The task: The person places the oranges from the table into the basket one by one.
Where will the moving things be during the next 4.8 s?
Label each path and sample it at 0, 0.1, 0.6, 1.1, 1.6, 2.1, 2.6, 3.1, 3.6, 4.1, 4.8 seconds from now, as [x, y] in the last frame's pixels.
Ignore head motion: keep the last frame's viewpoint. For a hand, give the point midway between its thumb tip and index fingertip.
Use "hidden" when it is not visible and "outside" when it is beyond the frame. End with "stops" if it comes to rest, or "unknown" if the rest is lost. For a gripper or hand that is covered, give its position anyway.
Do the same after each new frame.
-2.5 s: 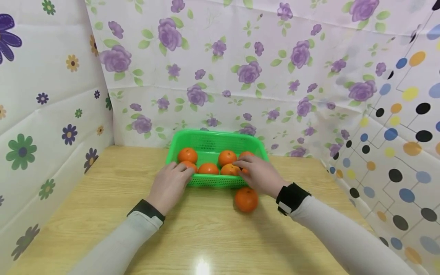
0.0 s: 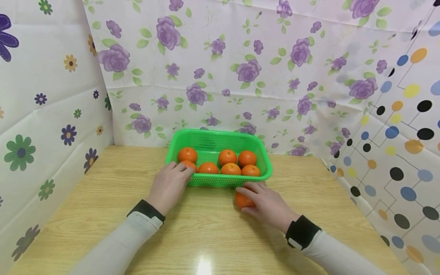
orange: [245, 199] [245, 199] [245, 199] [245, 200] [246, 200] [246, 201] [242, 202] [240, 201] [240, 200] [238, 192] [236, 182]
right hand: [236, 198] [236, 199] [236, 200] [236, 200] [237, 200] [238, 201] [234, 203] [232, 202] [231, 202] [231, 194] [229, 184]

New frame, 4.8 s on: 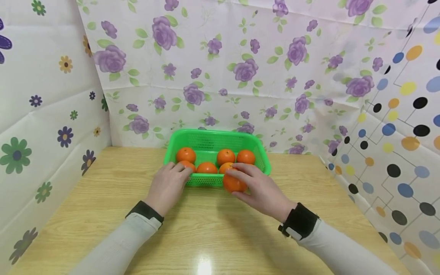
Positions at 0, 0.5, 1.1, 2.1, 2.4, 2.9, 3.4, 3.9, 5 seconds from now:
orange: [234, 181] [235, 177] [233, 171] [227, 160] [223, 156] [217, 151] [211, 149] [210, 148] [204, 152]
right hand: [227, 184] [228, 179] [225, 173] [219, 159] [215, 155] [209, 151] [204, 147] [203, 146] [196, 150]

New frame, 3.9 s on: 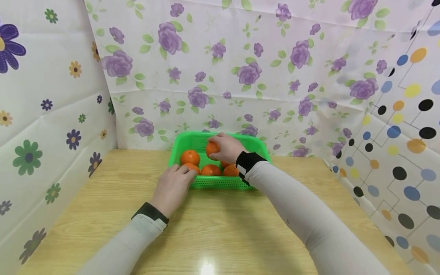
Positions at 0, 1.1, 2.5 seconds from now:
orange: [214, 150] [208, 154] [210, 159]

